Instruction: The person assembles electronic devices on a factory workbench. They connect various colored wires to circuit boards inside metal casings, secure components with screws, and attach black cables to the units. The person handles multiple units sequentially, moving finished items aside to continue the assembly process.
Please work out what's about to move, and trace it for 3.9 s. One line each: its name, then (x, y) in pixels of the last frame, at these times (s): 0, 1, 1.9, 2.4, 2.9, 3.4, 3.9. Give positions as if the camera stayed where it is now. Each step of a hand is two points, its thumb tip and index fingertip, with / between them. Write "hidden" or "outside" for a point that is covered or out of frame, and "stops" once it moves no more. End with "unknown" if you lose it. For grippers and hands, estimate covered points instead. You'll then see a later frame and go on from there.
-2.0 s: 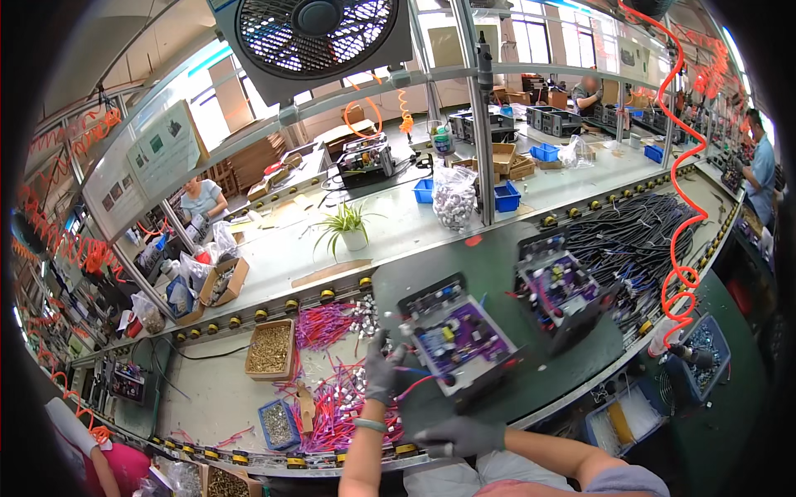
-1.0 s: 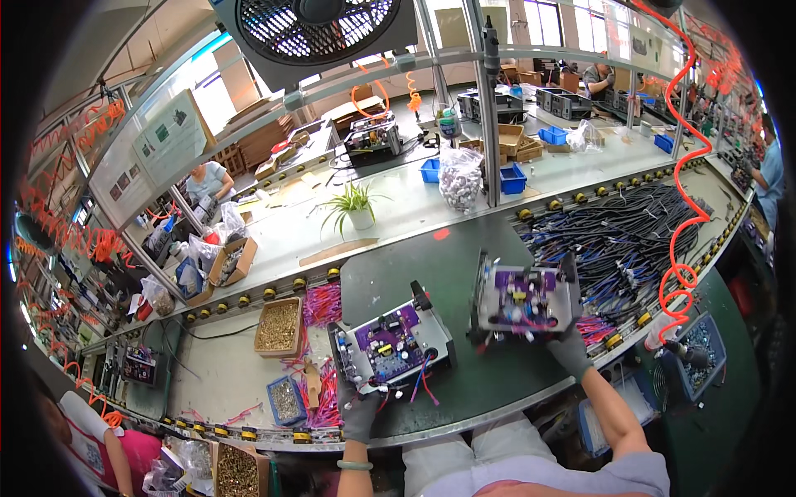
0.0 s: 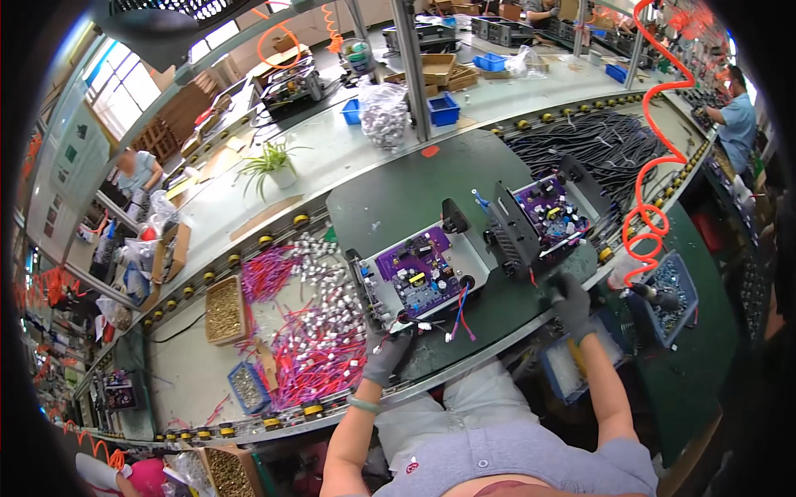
open metal casing with purple circuit board: (418, 273) (423, 283) stops
left hand: (403, 329)/(401, 320) (364, 276)/(355, 250) (392, 272)/(384, 256) (390, 271)/(384, 257) (387, 273)/(384, 259) (394, 274)/(383, 258) (440, 267)/(436, 263)
right hand: (553, 292)/(561, 272) (435, 215)/(417, 204) (440, 235)/(441, 234) (432, 242)/(433, 240) (458, 253)/(442, 245) (482, 325)/(462, 324) (455, 266)/(452, 262)

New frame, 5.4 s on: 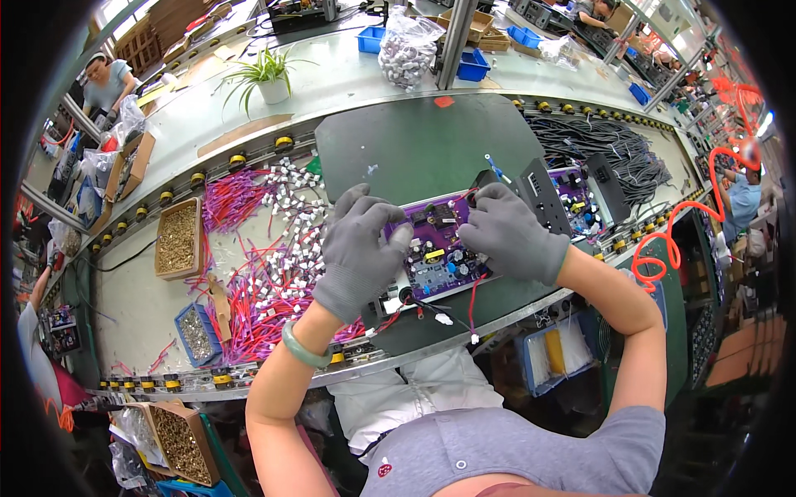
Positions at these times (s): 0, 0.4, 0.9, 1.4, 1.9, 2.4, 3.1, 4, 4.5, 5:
left hand: (400, 230)/(395, 218) (403, 224)/(396, 215) (400, 222)/(394, 214) (505, 231)/(486, 226) (493, 222)/(482, 249) (402, 226)/(394, 221) (398, 230)/(390, 202) (417, 334)/(433, 338) (369, 244)/(357, 246) (379, 203)/(372, 217)
right hand: (482, 243)/(481, 242) (474, 245)/(471, 239) (489, 314)/(474, 306) (497, 242)/(492, 234) (492, 236)/(497, 231) (477, 226)/(473, 226) (474, 230)/(472, 230) (434, 340)/(428, 312) (410, 299)/(399, 281) (407, 287)/(411, 283)

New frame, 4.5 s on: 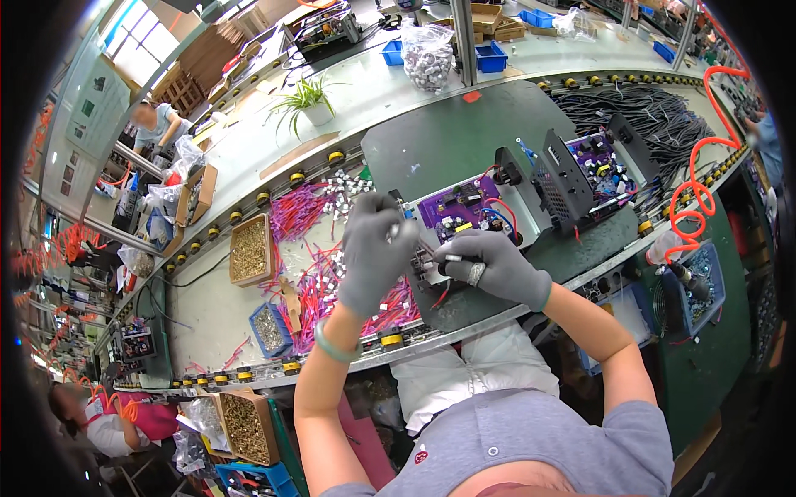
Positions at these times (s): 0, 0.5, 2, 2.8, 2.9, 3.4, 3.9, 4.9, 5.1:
left hand: (409, 225)/(400, 229) (418, 192)/(415, 205) (406, 209)/(405, 199) (405, 245)/(409, 218) (405, 245)/(409, 218) (407, 246)/(413, 221) (404, 238)/(398, 216) (414, 247)/(399, 213) (422, 245)/(405, 211)
right hand: (449, 270)/(438, 255) (450, 263)/(452, 258) (416, 216)/(415, 213) (436, 228)/(431, 225) (441, 228)/(429, 223) (434, 233)/(429, 229) (438, 228)/(428, 219) (429, 225)/(423, 233) (427, 223)/(431, 227)

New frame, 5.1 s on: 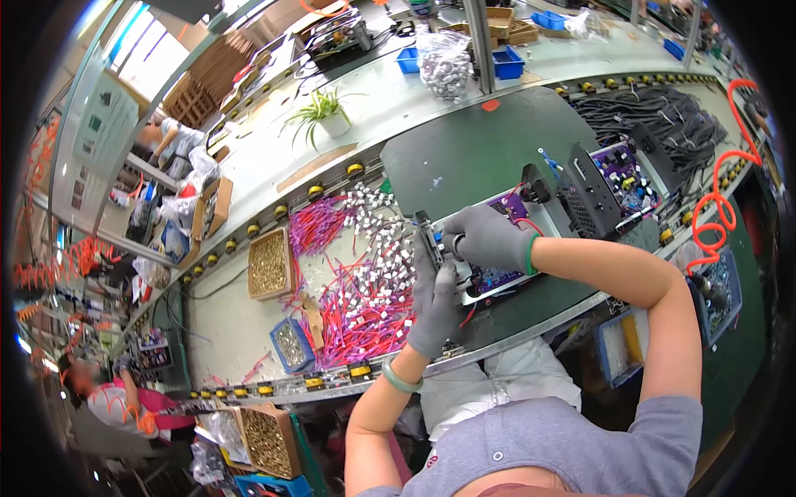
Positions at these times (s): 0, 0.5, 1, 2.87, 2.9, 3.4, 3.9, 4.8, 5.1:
open metal casing with purple circuit board: (493, 241) (508, 237) (474, 250) (464, 254) stops
red and purple wire with white connector: hidden hidden hidden (451, 231) (451, 226) (407, 233) hidden hidden hidden
left hand: (448, 264)/(427, 228) (346, 275)/(350, 273) (379, 252)/(376, 248) (434, 236)/(428, 234) (430, 231)/(429, 231) (394, 237)/(403, 229) (403, 254)/(398, 228) (404, 256)/(392, 230) (402, 257)/(398, 235)
right hand: (451, 240)/(455, 243) (545, 173)/(539, 165) (513, 186)/(505, 176) (491, 227)/(492, 219) (491, 227)/(492, 219) (425, 243)/(417, 234) (426, 232)/(423, 228) (425, 244)/(424, 235) (422, 252)/(425, 237)

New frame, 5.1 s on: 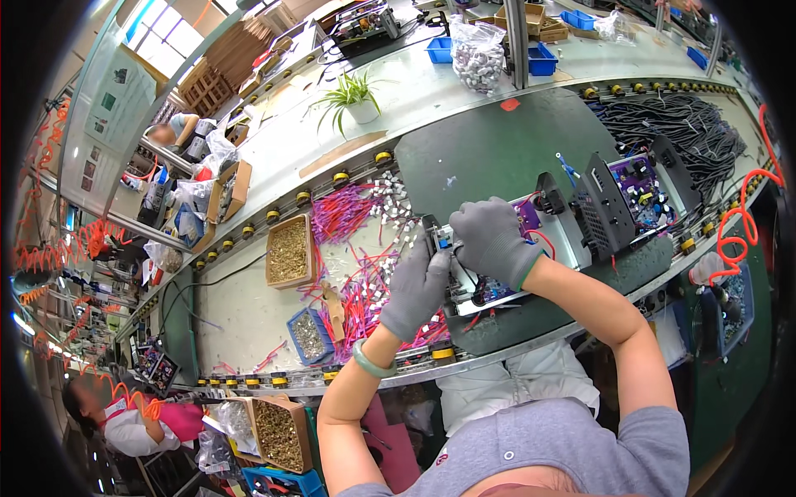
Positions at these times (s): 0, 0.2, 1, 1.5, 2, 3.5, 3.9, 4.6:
red and purple wire with white connector: hidden hidden hidden hidden (380, 288) (485, 188) (490, 204) (496, 211)
red and purple wire with pink terminal sleeves: hidden hidden hidden hidden hidden (564, 199) (549, 227) (526, 256)
left hand: (441, 252)/(435, 228) (441, 252)/(436, 234) (368, 297)/(365, 297) (394, 311)/(391, 301) (381, 295)/(377, 298) (502, 195)/(495, 197) (505, 217)/(500, 218) (498, 232)/(497, 228)
right hand: (458, 247)/(463, 232) (459, 246)/(464, 234) (555, 219)/(543, 198) (554, 223)/(546, 211) (552, 224)/(545, 211) (540, 221)/(541, 212) (536, 238)/(534, 231) (537, 240)/(530, 236)

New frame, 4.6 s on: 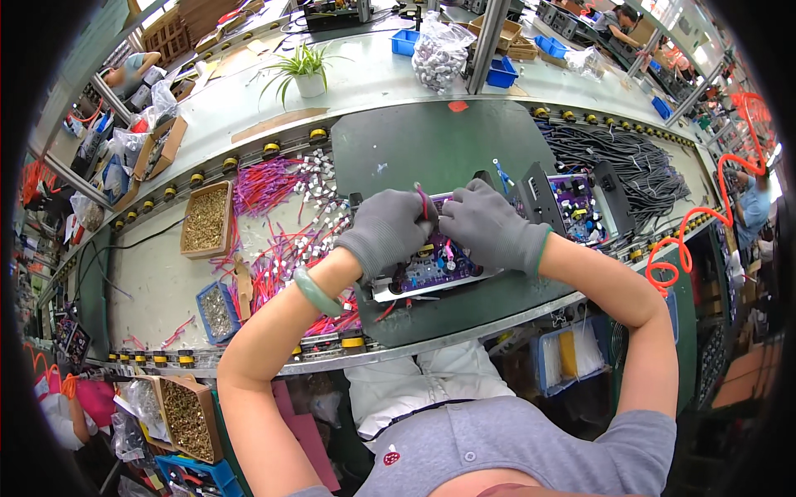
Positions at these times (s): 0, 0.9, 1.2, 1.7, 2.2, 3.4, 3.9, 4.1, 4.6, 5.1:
red and purple wire with white connector: (424, 203) (433, 210) (449, 196) (438, 196) hidden hidden hidden hidden hidden hidden
red and purple wire with pink terminal sleeves: (449, 251) (469, 205) (470, 206) (468, 208) (460, 218) (467, 193) (480, 201) (470, 199) (452, 197) (456, 201)
left hand: (424, 223)/(423, 220) (433, 231)/(433, 222) (442, 225)/(434, 220) (440, 231)/(428, 230) (434, 241)/(438, 225) (461, 210)/(454, 205) (466, 213)/(459, 209) (460, 215)/(450, 205) (446, 210)/(436, 205) (448, 210)/(444, 206)
right hand: (462, 237)/(456, 232) (456, 220)/(460, 215) (457, 222)/(460, 216) (454, 223)/(457, 215) (454, 222)/(456, 213) (495, 209)/(486, 177) (495, 209)/(487, 178) (488, 210)/(482, 181) (477, 210)/(481, 182) (477, 218)/(478, 187)

